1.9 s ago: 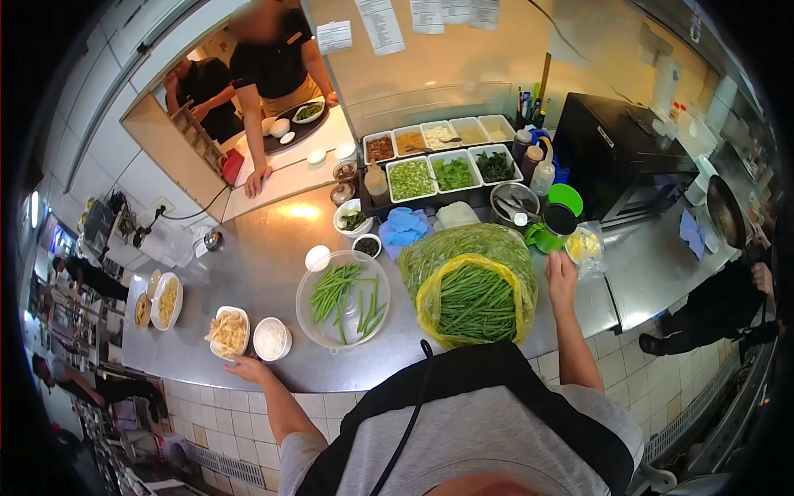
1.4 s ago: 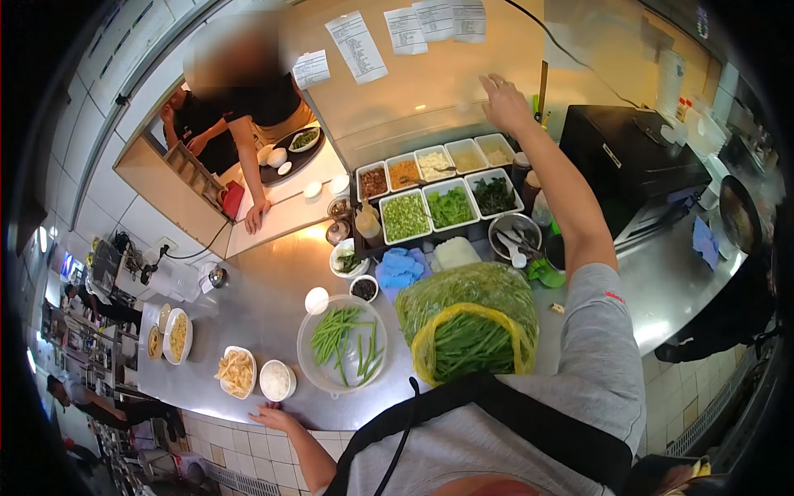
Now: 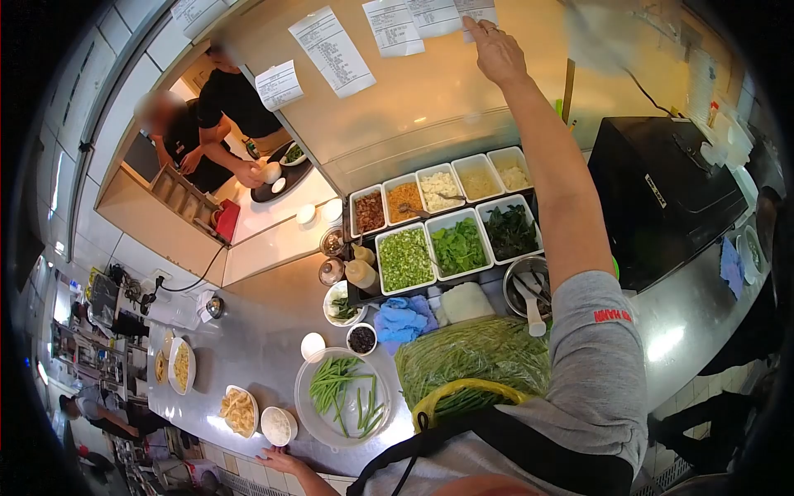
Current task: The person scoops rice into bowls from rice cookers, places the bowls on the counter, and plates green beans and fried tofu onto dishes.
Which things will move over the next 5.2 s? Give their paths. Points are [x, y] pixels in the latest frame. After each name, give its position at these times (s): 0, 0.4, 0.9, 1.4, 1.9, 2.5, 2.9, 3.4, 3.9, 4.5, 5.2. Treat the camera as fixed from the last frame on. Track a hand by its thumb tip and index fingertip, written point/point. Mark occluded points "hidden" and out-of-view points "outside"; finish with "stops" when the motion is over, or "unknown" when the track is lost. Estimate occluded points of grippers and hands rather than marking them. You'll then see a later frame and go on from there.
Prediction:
white square dish of fries: [238, 410] [238, 410] [238, 410] [238, 410] [238, 413] [233, 415] [239, 365] [253, 316] [257, 281] [254, 275] [254, 275]
left hand: [259, 450]/[255, 455] [260, 450]/[255, 454] [271, 447]/[277, 441] [250, 442]/[252, 436] [236, 433]/[238, 423] [237, 435]/[237, 423] [242, 387]/[241, 378] [254, 337]/[259, 332] [262, 298]/[266, 296] [235, 406]/[232, 401] [262, 439]/[264, 431]
right hand: [492, 46]/[468, 19] [491, 48]/[463, 22] [454, 201]/[440, 181] outside/[359, 483] [318, 487]/[317, 482] [307, 470]/[309, 466] [362, 475]/[371, 471] [360, 486]/[364, 475] [414, 159]/[411, 119] [396, 63]/[383, 39] [376, 352]/[358, 324]

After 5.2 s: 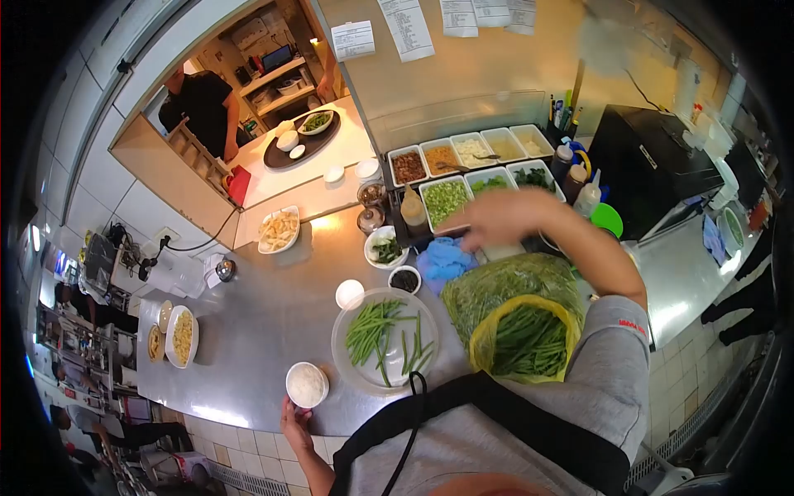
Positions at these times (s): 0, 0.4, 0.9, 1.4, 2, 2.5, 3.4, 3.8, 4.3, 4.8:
left hand: [288, 403]/[287, 395] [295, 402]/[292, 391] [290, 397]/[290, 386] [295, 401]/[282, 390] [296, 401]/[283, 390] [317, 417]/[299, 410] [337, 419]/[316, 412] stops
right hand: [466, 251]/[443, 231] [481, 394]/[462, 378] [455, 422]/[444, 414] [452, 404]/[447, 399] [450, 408]/[444, 403] [510, 132]/[502, 120] [485, 32]/[498, 24] [493, 34]/[496, 23] [511, 33]/[522, 15] [495, 21]/[485, 15]

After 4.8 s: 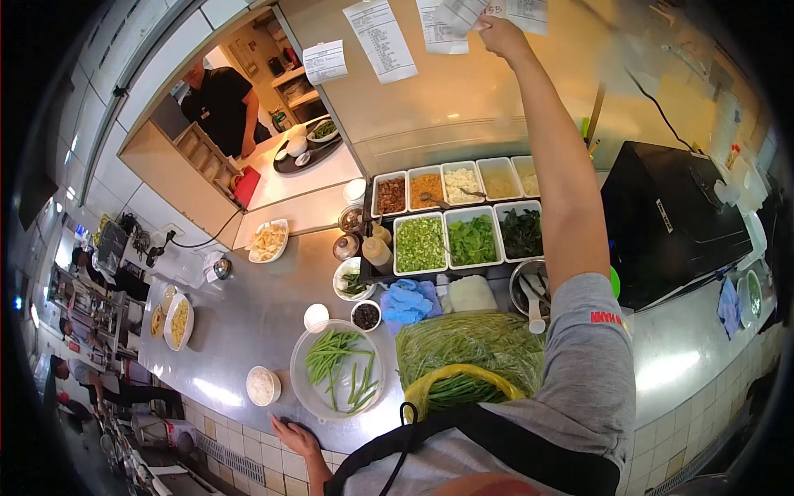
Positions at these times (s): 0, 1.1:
left hand: [289, 425]/[271, 415] [253, 432]/[237, 426]
right hand: [489, 33]/[480, 26] [533, 173]/[517, 151]

